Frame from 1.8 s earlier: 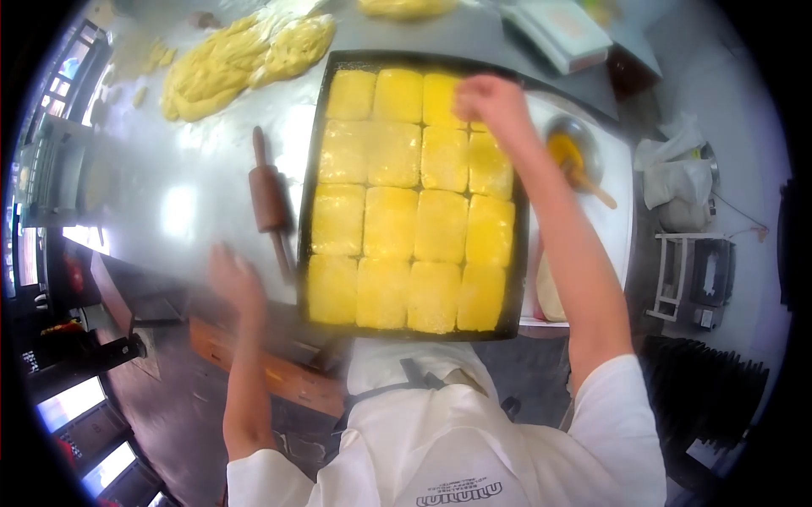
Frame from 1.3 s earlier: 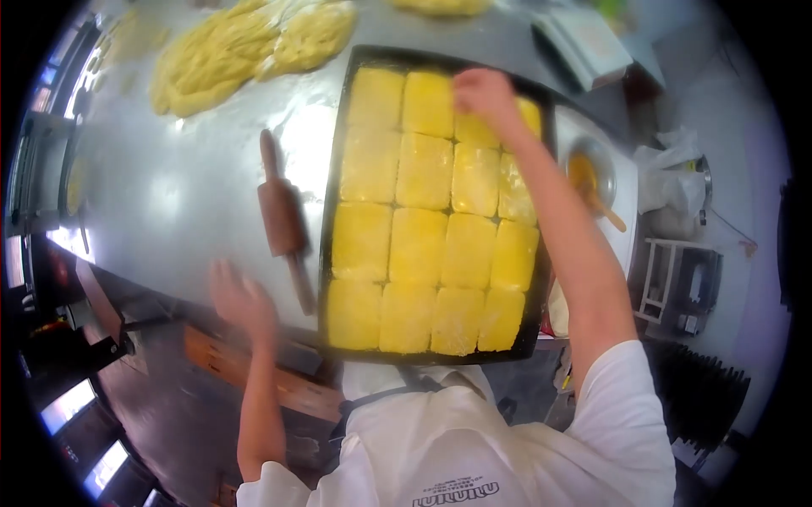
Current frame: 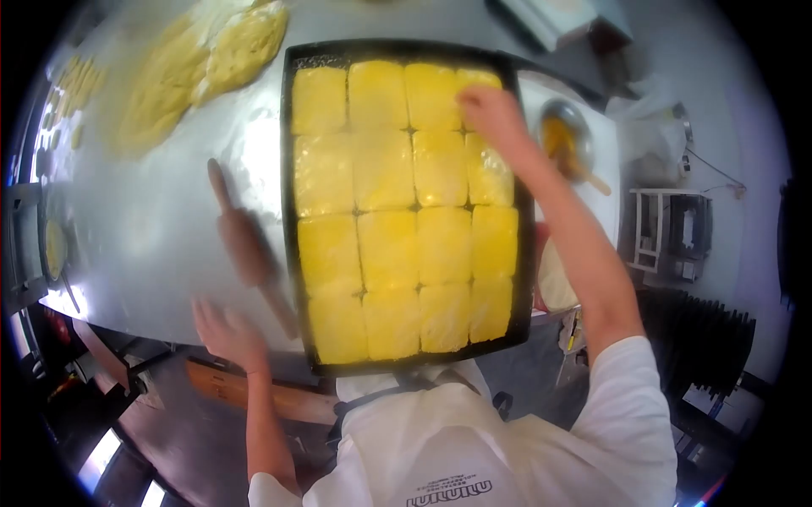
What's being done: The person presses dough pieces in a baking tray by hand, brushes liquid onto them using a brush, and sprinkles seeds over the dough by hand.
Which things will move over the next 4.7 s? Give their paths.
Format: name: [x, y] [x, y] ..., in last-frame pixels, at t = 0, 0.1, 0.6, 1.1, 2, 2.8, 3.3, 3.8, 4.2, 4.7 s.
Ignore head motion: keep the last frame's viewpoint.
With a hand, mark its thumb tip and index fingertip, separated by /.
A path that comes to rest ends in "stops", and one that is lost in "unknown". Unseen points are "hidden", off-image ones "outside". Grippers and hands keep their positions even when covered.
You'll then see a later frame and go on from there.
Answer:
handful of pale sesame seeds: [464, 106] [480, 84] [476, 61] [526, 156] [563, 267] [537, 95] [504, 81] [503, 80] [524, 168] [515, 148]
right hand: [475, 99]/[468, 95] [482, 77]/[474, 72] [483, 54]/[476, 47] [479, 60]/[477, 45] [563, 269]/[559, 261] [542, 88]/[536, 82] [505, 78]/[500, 73] [508, 73]/[503, 65] [530, 164]/[521, 157] [520, 143]/[513, 140]

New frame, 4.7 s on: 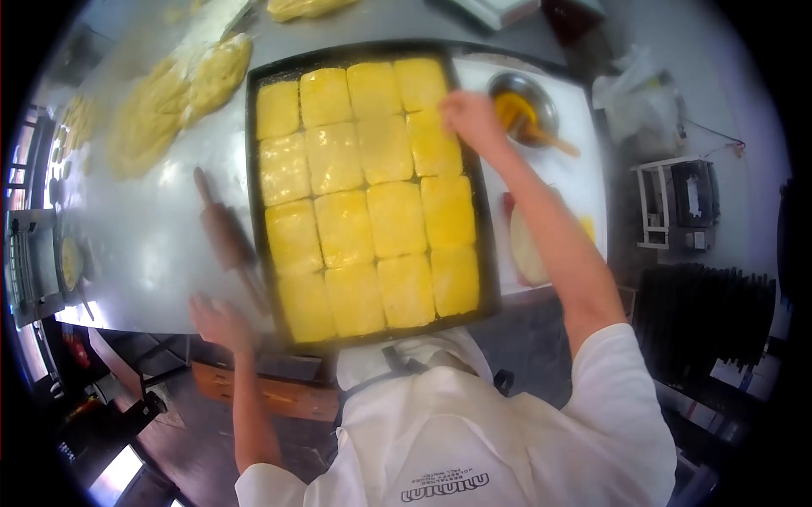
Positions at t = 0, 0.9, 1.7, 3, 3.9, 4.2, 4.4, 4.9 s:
handful of pale sesame seeds: [447, 115] [481, 182] hidden [498, 207] [478, 294] [495, 271] [473, 270] [501, 259]
left hand: [213, 301]/[195, 292] [215, 303]/[197, 292] [216, 305]/[193, 298] [223, 307]/[209, 304] [222, 304]/[203, 295] stops
right hand: [449, 109]/[444, 108] [501, 171]/[492, 160] [484, 226]/[480, 208] [499, 202]/[492, 196] [480, 295]/[474, 288] [504, 270]/[498, 257] [488, 264]/[482, 255] [571, 269]/[575, 255]

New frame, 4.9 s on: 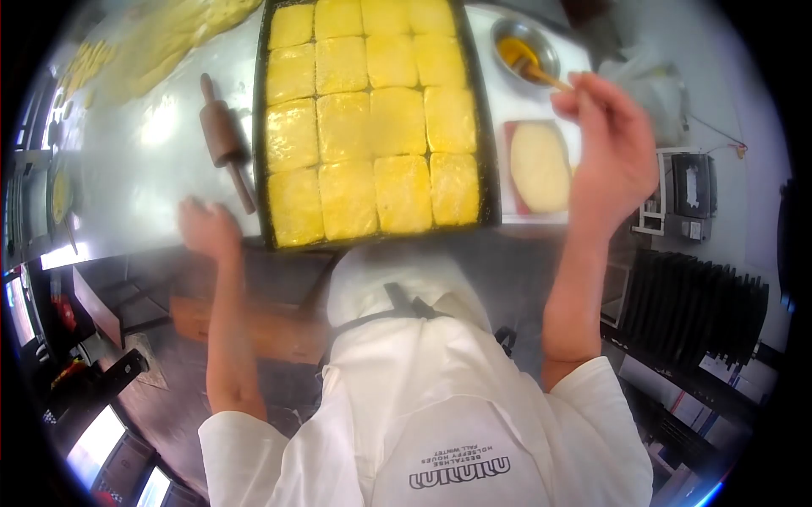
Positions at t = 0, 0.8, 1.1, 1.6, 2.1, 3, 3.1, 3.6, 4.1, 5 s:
handful of pale sesame seeds: [502, 167] [530, 174] [542, 145] [419, 51] [363, 64] outside outside [477, 78] [531, 144] outside
right hand: [577, 97]/[578, 77] [524, 175]/[527, 164] [546, 133]/[541, 128] [422, 39]/[415, 35] [366, 55]/[356, 53] outside [363, 0]/outside [382, 9]/outside [522, 144]/[527, 136] outside

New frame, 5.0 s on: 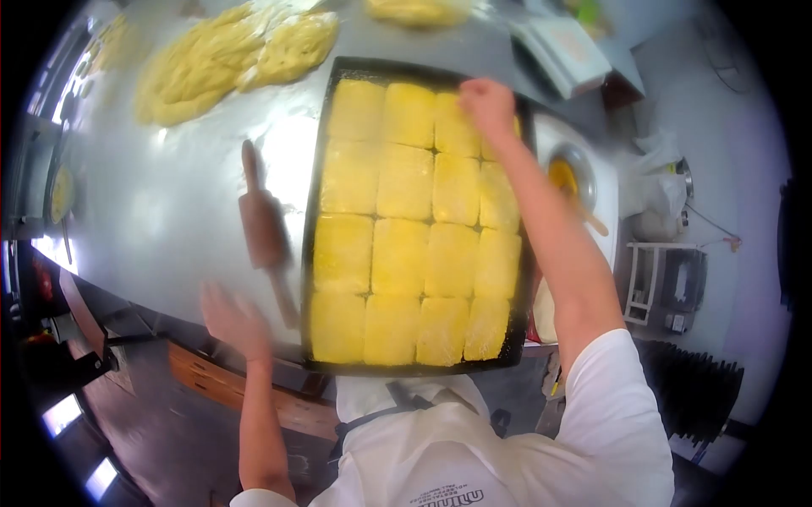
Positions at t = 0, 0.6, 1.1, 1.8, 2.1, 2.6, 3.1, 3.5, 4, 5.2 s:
handful of pale sesame seeds: [466, 98] [429, 78] [445, 83] [357, 103] [348, 113] [374, 77] hidden hidden hidden hidden
right hand: [465, 93]/[461, 89] [434, 67]/[428, 63] [446, 77]/[438, 73] [357, 92]/[350, 90] [350, 102]/[343, 102] [383, 68]/[374, 63] [363, 107]/[352, 88] [332, 157]/[341, 119] [328, 159]/[335, 121] [333, 192]/[343, 147]

